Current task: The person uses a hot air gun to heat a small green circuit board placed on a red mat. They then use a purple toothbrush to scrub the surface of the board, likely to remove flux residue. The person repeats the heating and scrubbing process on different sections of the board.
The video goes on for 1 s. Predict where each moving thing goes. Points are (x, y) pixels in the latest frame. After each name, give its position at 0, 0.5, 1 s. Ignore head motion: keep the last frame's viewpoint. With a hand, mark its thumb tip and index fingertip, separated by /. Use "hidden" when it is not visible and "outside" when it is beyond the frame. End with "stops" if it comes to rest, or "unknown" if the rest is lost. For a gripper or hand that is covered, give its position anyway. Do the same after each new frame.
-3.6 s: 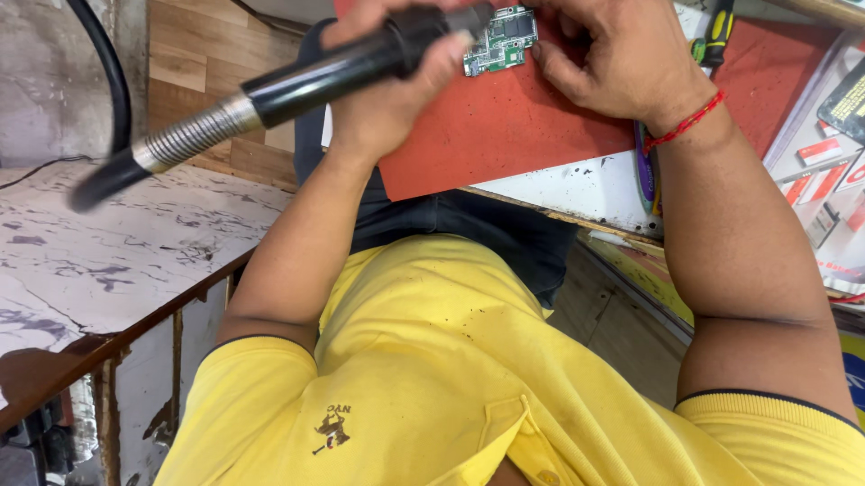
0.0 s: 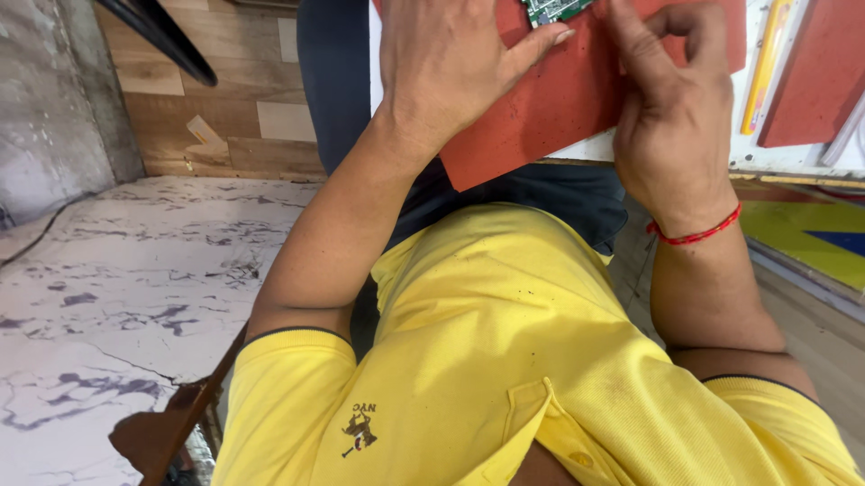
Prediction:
right hand: (641, 79)/(607, 16) (644, 88)/(609, 39) (745, 103)/(736, 45)

